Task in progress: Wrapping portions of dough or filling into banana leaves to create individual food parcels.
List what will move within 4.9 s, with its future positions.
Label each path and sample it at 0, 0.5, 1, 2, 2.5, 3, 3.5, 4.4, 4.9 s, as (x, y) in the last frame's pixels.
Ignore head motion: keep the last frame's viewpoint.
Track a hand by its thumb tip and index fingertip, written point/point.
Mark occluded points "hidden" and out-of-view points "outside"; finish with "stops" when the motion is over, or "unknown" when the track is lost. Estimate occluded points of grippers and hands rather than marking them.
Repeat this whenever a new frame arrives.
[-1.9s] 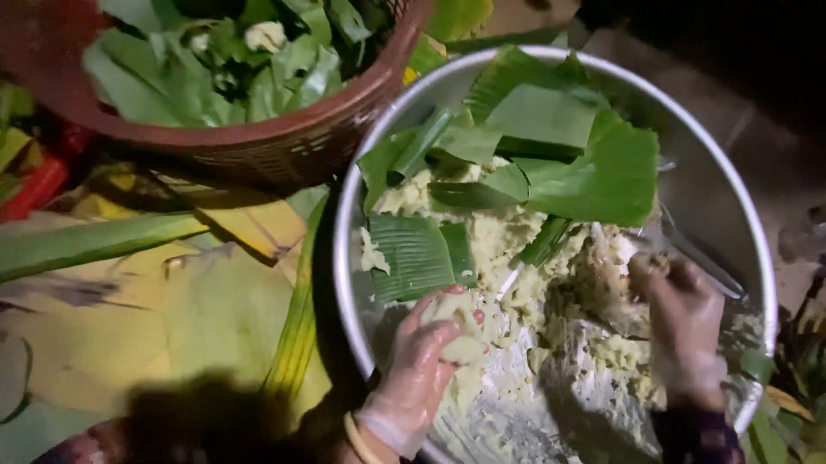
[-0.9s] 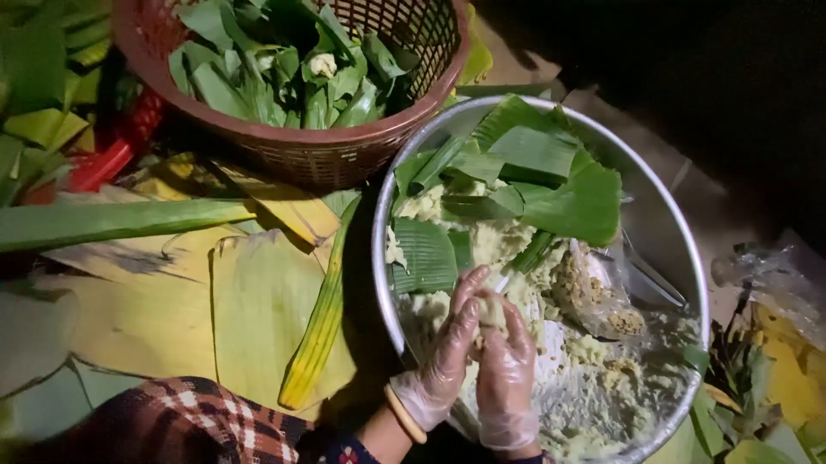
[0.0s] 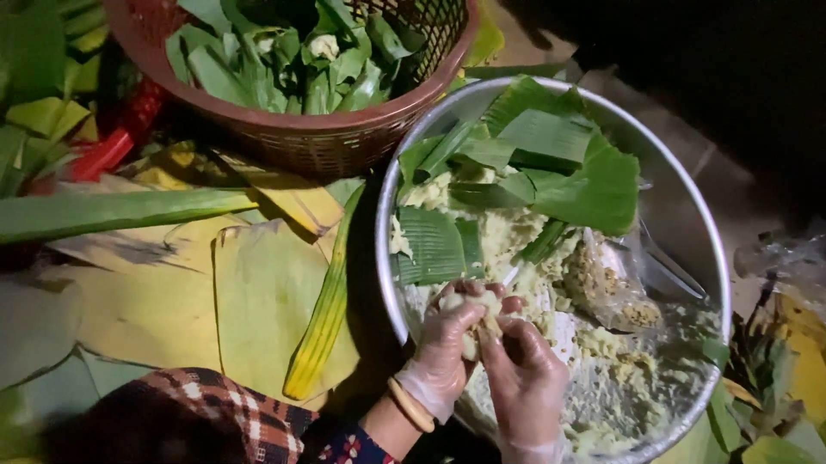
ribbed banana leaf piece: (429, 245) (429, 245) (441, 251) (504, 314) (485, 310) (462, 298) (470, 307) (472, 309) (474, 316)
pale dough portion: (472, 316) (484, 331) (502, 360) (512, 376) (557, 355) (479, 300) (487, 292) (470, 300) (467, 295)
left hand: (483, 317)/(483, 292) (489, 328)/(497, 315) (431, 230)/(434, 206) (485, 324)/(459, 329) (482, 295)/(480, 276) (454, 276)/(481, 274) (457, 282)/(490, 274) (453, 267)/(476, 277) (466, 276)/(486, 296)
right hand: (485, 346)/(491, 324) (526, 343)/(529, 317) (499, 369)/(505, 335) (514, 349)/(512, 338) (564, 347)/(570, 317) (493, 294)/(500, 259) (490, 309)/(500, 279) (479, 347)/(474, 319) (498, 303)/(493, 285)

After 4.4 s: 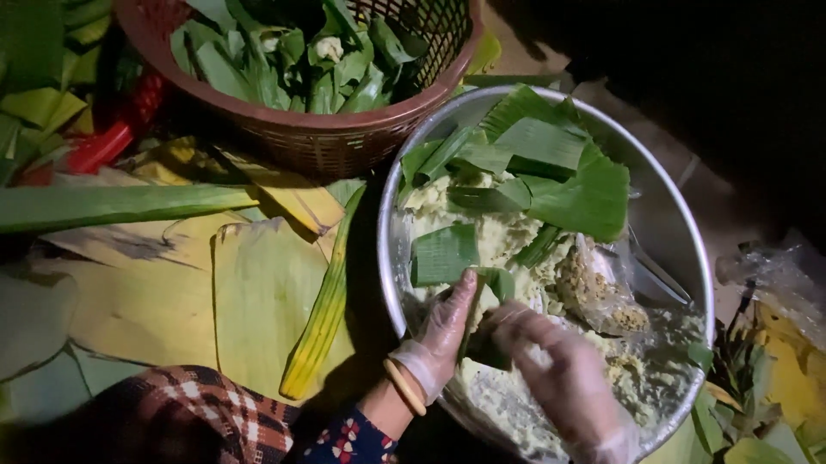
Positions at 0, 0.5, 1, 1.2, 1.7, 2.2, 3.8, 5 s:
ribbed banana leaf piece: (488, 316) (488, 324) (485, 285) (502, 321) (513, 325) (499, 323) (303, 7) (303, 7)
pale dough portion: (484, 307) (480, 301) (477, 296) (480, 311) (486, 327) hidden hidden hidden
pale dough portion: hidden hidden hidden hidden hidden hidden (439, 305) (485, 320)
left hand: (469, 273)/(489, 283) (479, 282)/(497, 303) (457, 267)/(478, 290) (464, 269)/(486, 284) (505, 289)/(508, 290) (487, 307)/(492, 305) (442, 235)/(450, 214) (472, 303)/(483, 296)
right hand: (493, 354)/(488, 326) (510, 310)/(506, 292) (480, 382)/(458, 317) (520, 348)/(498, 319) (531, 330)/(545, 291) (491, 342)/(478, 335) (443, 310)/(436, 293) (480, 334)/(471, 320)

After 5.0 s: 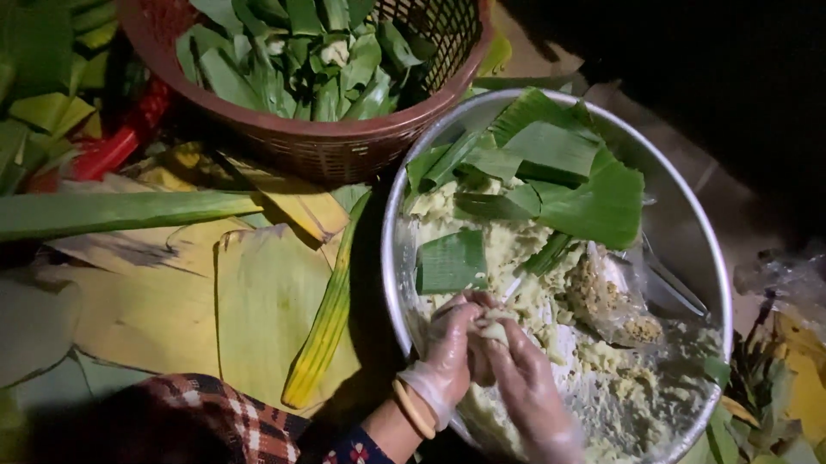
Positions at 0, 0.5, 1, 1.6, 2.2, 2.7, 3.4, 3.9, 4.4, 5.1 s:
pale dough portion: (490, 330) (494, 328) (464, 301) (476, 335) (482, 329) (487, 324) (483, 311) (481, 314) (472, 309) (494, 311)
left hand: (477, 312)/(489, 305) (496, 303)/(505, 290) (458, 285)/(469, 265) (472, 290)/(509, 282) (486, 299)/(492, 313) (482, 303)/(493, 301) (503, 316)/(512, 310) (501, 313)/(492, 281) (481, 307)/(486, 298) (476, 284)/(509, 282)
right hand: (487, 344)/(476, 330) (499, 359)/(513, 295) (471, 401)/(464, 387) (464, 329)/(470, 299) (479, 349)/(480, 338) (473, 348)/(501, 303) (491, 343)/(505, 308) (609, 356)/(591, 338) (608, 260)/(609, 254) (499, 321)/(495, 310)

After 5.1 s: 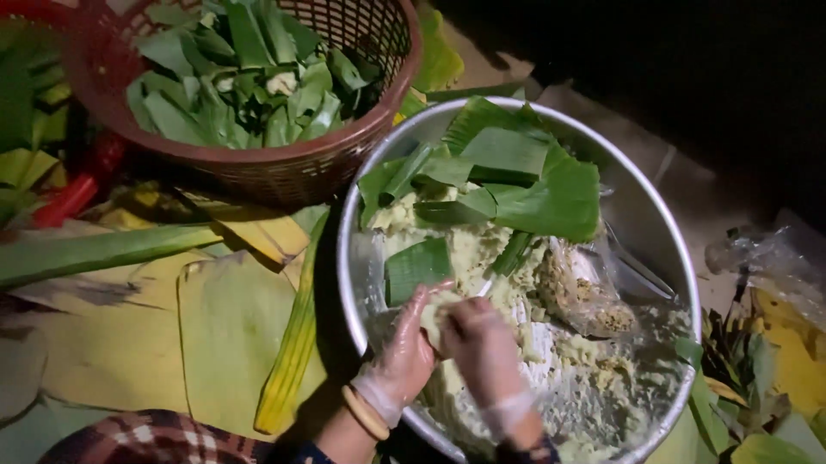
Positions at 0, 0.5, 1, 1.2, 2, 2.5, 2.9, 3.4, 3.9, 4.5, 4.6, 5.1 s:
square banana leaf piece: (417, 269) (417, 269) (417, 269) (417, 269) (417, 269) (417, 269) (422, 268) (410, 295) (424, 306) (428, 326) (426, 327) (430, 320)
pale dough portion: (440, 316) (431, 312) (444, 311) (461, 329) (426, 329) (395, 302) (464, 412) (472, 395) (495, 394) (442, 335) (438, 335) (419, 331)
left hand: (418, 290)/(454, 285) (442, 307)/(443, 279) (412, 293)/(457, 277) (422, 304)/(446, 268) (434, 317)/(438, 303) (405, 287)/(400, 276) (417, 266)/(420, 241) (397, 322)/(420, 309) (438, 307)/(418, 271) (392, 310)/(423, 294) (402, 301)/(432, 293) (389, 296)/(414, 289)
right hand: (446, 325)/(443, 314) (442, 327)/(441, 310) (443, 320)/(453, 276) (467, 339)/(477, 303) (436, 358)/(440, 332) (448, 406)/(439, 385) (472, 379)/(459, 363) (476, 368)/(465, 354) (514, 364)/(497, 334) (441, 329)/(451, 293) (428, 330)/(436, 292) (426, 385)/(434, 317)

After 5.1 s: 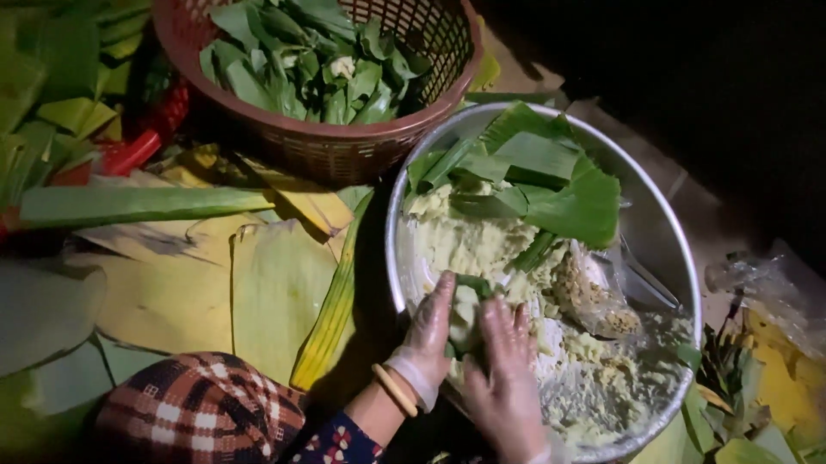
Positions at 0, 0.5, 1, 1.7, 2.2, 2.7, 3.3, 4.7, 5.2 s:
square banana leaf piece: (467, 309) (507, 346) (536, 358) (544, 364) (516, 360) (480, 345) (322, 28) (259, 27) (259, 27)
pale dough portion: (465, 317) (501, 342) (511, 350) hidden hidden hidden hidden hidden hidden
left hand: (441, 280)/(454, 279) (481, 298)/(496, 287) (509, 303)/(517, 306) (536, 351)/(539, 295) (517, 329)/(525, 317) (481, 308)/(489, 344) (334, 44)/(300, 10) (444, 272)/(453, 261) (473, 296)/(478, 274)
right hand: (470, 366)/(484, 304) (530, 392)/(530, 324) (551, 387)/(532, 351) (526, 384)/(517, 366) (497, 374)/(526, 344) (484, 368)/(496, 335) (452, 360)/(441, 345) (472, 396)/(474, 395) (458, 334)/(459, 300)

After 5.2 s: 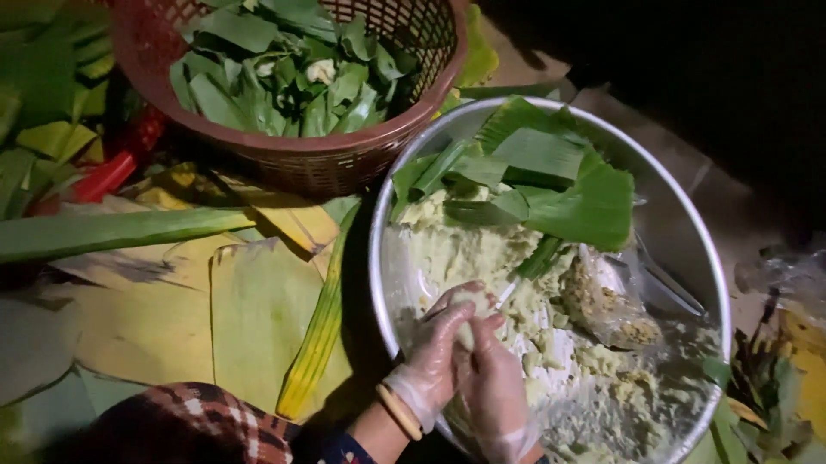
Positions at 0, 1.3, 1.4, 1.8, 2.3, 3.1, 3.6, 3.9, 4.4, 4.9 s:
curled banana leaf piece: (439, 166) (439, 166) (439, 166) (439, 166) (439, 166) (439, 166) (439, 166) (439, 166) (464, 165) (483, 237)
pale dough portion: (470, 318) (474, 317) (478, 326) (502, 334) (491, 316) (479, 343) (445, 311) (502, 379) (484, 383) (497, 383)
left hand: (469, 311)/(477, 286) (491, 332)/(479, 290) (491, 330)/(485, 302) (484, 304)/(507, 295) (470, 312)/(492, 296) (484, 319)/(478, 295) (442, 282)/(452, 271) (513, 326)/(515, 292) (444, 172)/(448, 148) (468, 248)/(474, 195)
right hand: (456, 351)/(457, 314) (592, 283)/(588, 268) (601, 274)/(600, 263) (556, 355)/(534, 314) (525, 331)/(537, 300) (475, 373)/(481, 350) (497, 393)/(504, 352) (510, 387)/(507, 362) (480, 392)/(477, 364) (495, 378)/(483, 366)

